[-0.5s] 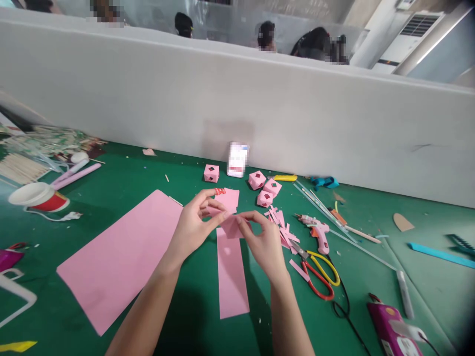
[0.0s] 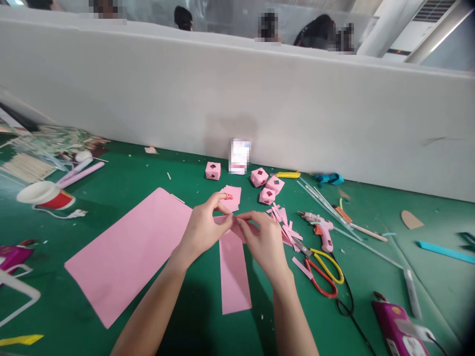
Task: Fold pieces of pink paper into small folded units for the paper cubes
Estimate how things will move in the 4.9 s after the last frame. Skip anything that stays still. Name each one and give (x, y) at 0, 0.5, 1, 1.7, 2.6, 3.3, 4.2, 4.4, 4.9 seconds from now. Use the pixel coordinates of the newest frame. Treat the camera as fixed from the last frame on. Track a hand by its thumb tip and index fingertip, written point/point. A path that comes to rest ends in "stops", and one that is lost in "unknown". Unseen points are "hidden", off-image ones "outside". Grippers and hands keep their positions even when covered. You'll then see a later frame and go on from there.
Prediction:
small pink paper square: (238, 226) (261, 225) (248, 231) (242, 235) (240, 220) (237, 224) stops
left hand: (230, 216)/(231, 199) (210, 202)/(209, 185) (231, 205)/(224, 191) (236, 208)/(223, 184) (244, 220)/(235, 190) (242, 214)/(230, 192) (238, 216)/(232, 194) (238, 217)/(232, 192) (243, 221)/(236, 194)
right hand: (241, 219)/(235, 221) (267, 214)/(263, 218) (255, 218)/(251, 221) (244, 220)/(242, 211) (247, 222)/(244, 214) (252, 215)/(248, 220) (252, 219)/(246, 219) (252, 218)/(247, 221) (250, 219)/(248, 225)

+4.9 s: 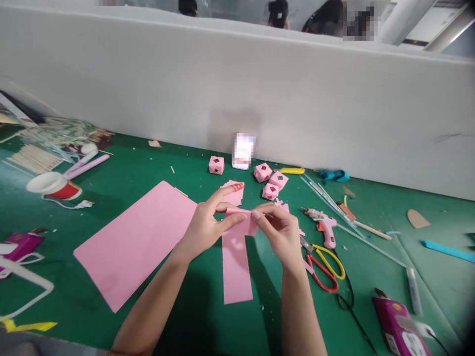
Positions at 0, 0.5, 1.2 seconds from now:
left hand: (247, 215)/(240, 188) (241, 208)/(229, 182) (240, 204)/(231, 185)

